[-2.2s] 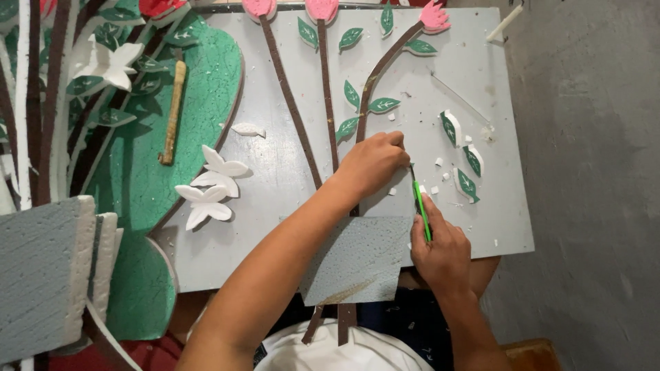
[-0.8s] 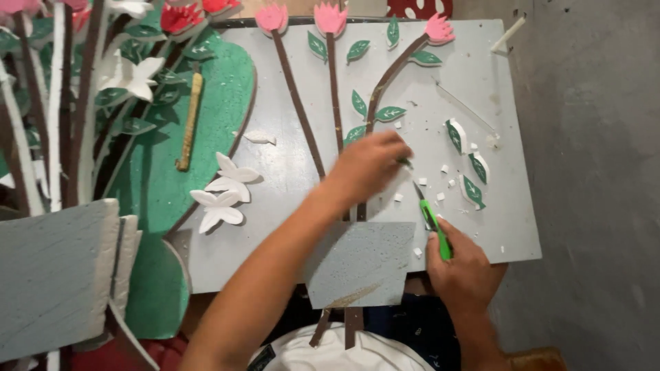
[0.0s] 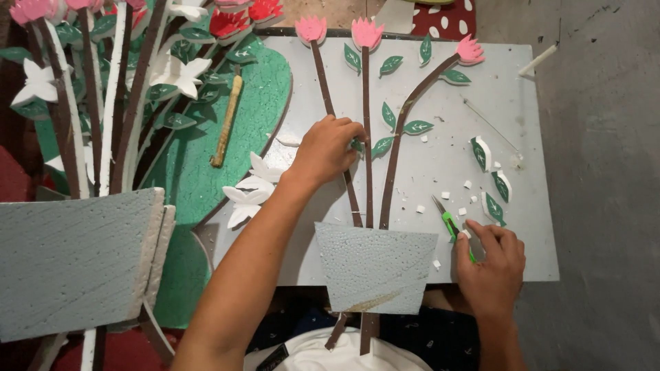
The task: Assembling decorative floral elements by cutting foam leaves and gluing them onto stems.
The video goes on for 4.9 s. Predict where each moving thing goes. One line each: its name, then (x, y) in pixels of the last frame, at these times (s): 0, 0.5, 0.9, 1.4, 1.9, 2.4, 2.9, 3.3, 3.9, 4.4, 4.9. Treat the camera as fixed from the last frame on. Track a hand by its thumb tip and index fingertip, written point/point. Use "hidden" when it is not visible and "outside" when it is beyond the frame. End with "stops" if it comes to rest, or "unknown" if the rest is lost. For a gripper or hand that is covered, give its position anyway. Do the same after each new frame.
green foam leaf with white veins: (481, 154) (481, 154) (481, 154) (481, 154) (481, 154) (482, 150) (436, 197) (397, 188) (327, 164) (324, 147) (295, 66)
left hand: (351, 151)/(362, 142) (353, 152)/(361, 143) (354, 152)/(361, 143) (348, 143)/(354, 133) (310, 176)/(313, 178) (322, 182)/(323, 185) (397, 208)/(408, 191) (386, 204)/(393, 179) (328, 172)/(323, 139) (321, 149)/(314, 130) (293, 65)/(285, 54)
right hand: (463, 238)/(468, 223) (460, 232)/(464, 216) (458, 234)/(462, 217) (471, 234)/(476, 217) (542, 246)/(546, 235) (477, 159)/(491, 148) (439, 206)/(431, 188) (456, 210)/(457, 184) (494, 213)/(505, 190) (467, 255)/(473, 234) (468, 255)/(473, 235)

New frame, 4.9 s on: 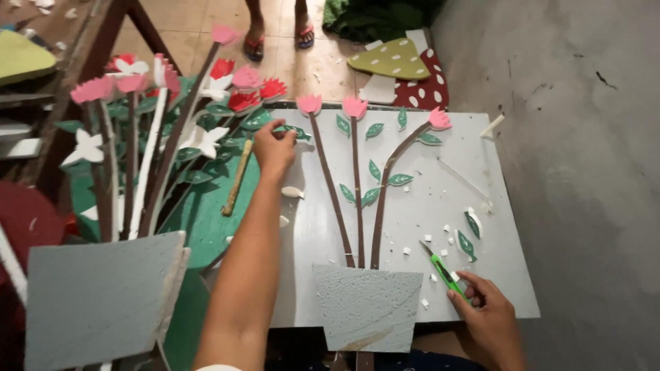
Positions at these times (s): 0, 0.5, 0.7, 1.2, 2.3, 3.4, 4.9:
green craft knife: (442, 271) (442, 271) (442, 271) (442, 271) (442, 271) (442, 271) (440, 236)
green foam leaf with white veins: (295, 132) (305, 163) (303, 188) (311, 228) stops
green foam leaf with white veins: (473, 224) (473, 224) (473, 224) (470, 221) (428, 215) (437, 209) (437, 209)
plain green foam leaf with white back: (293, 193) (293, 193) (298, 197) (310, 207) (358, 196) (401, 206) (396, 208)
left hand: (293, 132)/(286, 123) (300, 158)/(303, 149) (296, 178)/(303, 170) (307, 219)/(315, 201) (353, 196)/(363, 194) (398, 215)/(390, 199) (401, 217)/(386, 206)
right hand: (453, 294)/(456, 276) (452, 293)/(455, 273) (451, 292)/(456, 271) (472, 225)/(476, 218) (432, 220)/(435, 199) (451, 231)/(453, 216) (410, 242)/(424, 228)

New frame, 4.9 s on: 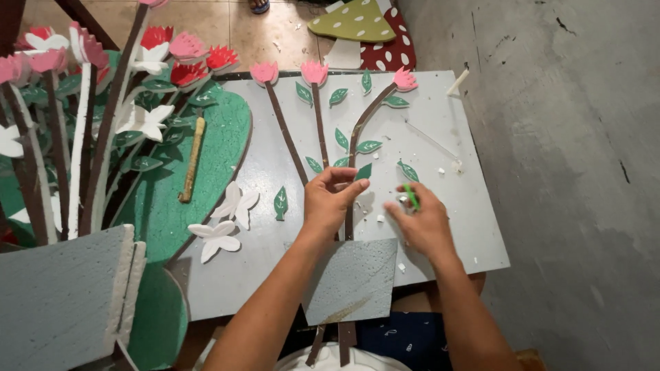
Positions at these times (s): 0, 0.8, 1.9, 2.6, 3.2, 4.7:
green craft knife: (411, 198) (429, 229) (405, 231) (405, 232) (405, 230) (436, 248)
plain green foam leaf with white back: (363, 173) (386, 206) stops
left hand: (370, 183)/(354, 173) (378, 200)/(388, 198) (381, 198)/(391, 199) (381, 199)/(391, 201) (381, 198)/(389, 201) (370, 196)/(388, 200)
right hand: (382, 208)/(395, 192) (425, 244)/(426, 232) (403, 239)/(402, 217) (403, 240)/(400, 218) (403, 239)/(402, 214) (435, 258)/(434, 238)

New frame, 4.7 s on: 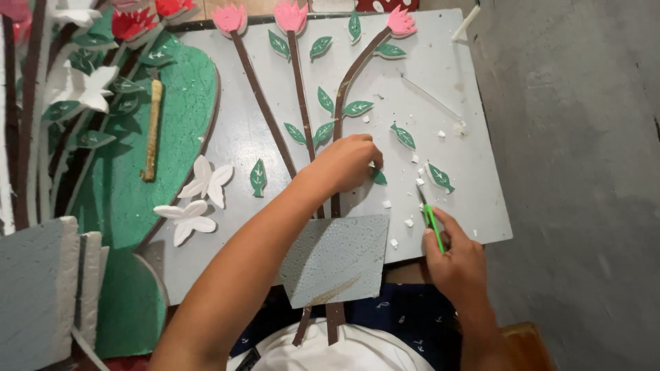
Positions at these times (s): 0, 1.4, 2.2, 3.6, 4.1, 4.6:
green craft knife: (432, 223) (407, 196) (401, 189) (402, 190) (401, 193) (415, 172)
plain green foam leaf with white back: (378, 176) (391, 160) (387, 157) (385, 156) (384, 157) (388, 163)
left hand: (360, 166)/(381, 169) (392, 163)/(390, 150) (388, 163)/(387, 150) (386, 157)/(381, 144) (387, 158)/(381, 145) (389, 163)/(385, 142)
right hand: (431, 233)/(431, 211) (402, 199)/(405, 176) (397, 193)/(399, 171) (398, 195)/(400, 171) (396, 196)/(397, 174) (407, 178)/(402, 167)

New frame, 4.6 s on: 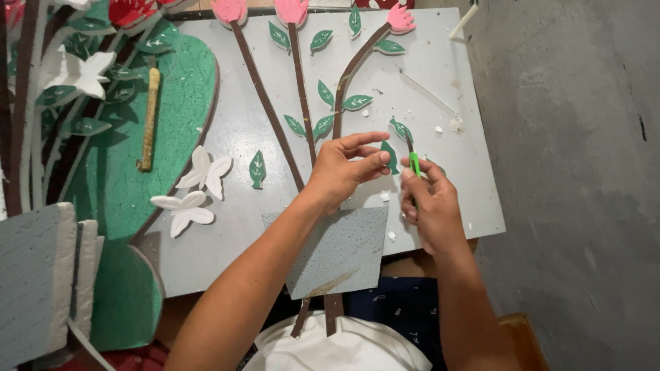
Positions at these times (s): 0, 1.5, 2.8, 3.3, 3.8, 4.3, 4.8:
green craft knife: (415, 166) (427, 194) (421, 210) (427, 189) (419, 177) (413, 174) (377, 201)
plain green foam leaf with white back: (389, 157) (387, 163) (380, 167) (360, 146) (379, 160) (393, 151) (362, 169)
left hand: (390, 156)/(387, 136) (387, 183)/(385, 146) (384, 175)/(373, 148) (356, 152)/(363, 129) (376, 165)/(377, 148) (395, 155)/(385, 136) (361, 185)/(362, 153)
right hand: (407, 171)/(402, 161) (427, 194)/(411, 175) (421, 212)/(407, 194) (423, 202)/(416, 187) (419, 188)/(412, 169) (414, 186)/(407, 160) (378, 215)/(372, 175)

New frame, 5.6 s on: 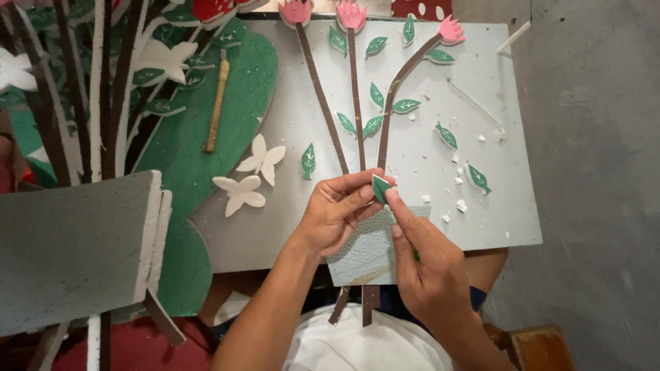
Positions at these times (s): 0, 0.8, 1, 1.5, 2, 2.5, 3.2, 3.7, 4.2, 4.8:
green craft knife: (410, 245) (435, 176) (440, 187) stops
wooden-handled carving tool: (218, 103) (218, 103) (218, 103) (224, 108) (432, 243) (400, 254) (394, 260) (393, 262) stops
plain green foam leaf with white back: (381, 189) (296, 180) (291, 194) (259, 229) (364, 192) (387, 213) (383, 223) (382, 225) (377, 228) (372, 229)
left hand: (370, 192)/(380, 174) (284, 185)/(284, 166) (279, 199)/(279, 182) (245, 229)/(250, 216) (350, 190)/(360, 178) (375, 210)/(387, 199) (369, 220)/(383, 209) (367, 224)/(381, 211) (365, 225)/(379, 215) (360, 227)/(375, 214)
right hand: (396, 232)/(391, 195) (427, 175)/(436, 153) (318, 147)/(306, 126) (218, 104)/(221, 111) (429, 244)/(425, 218) (404, 260)/(398, 243) (396, 273)/(396, 246) (396, 275)/(394, 248) (395, 276)/(389, 249) (396, 277)/(389, 248)

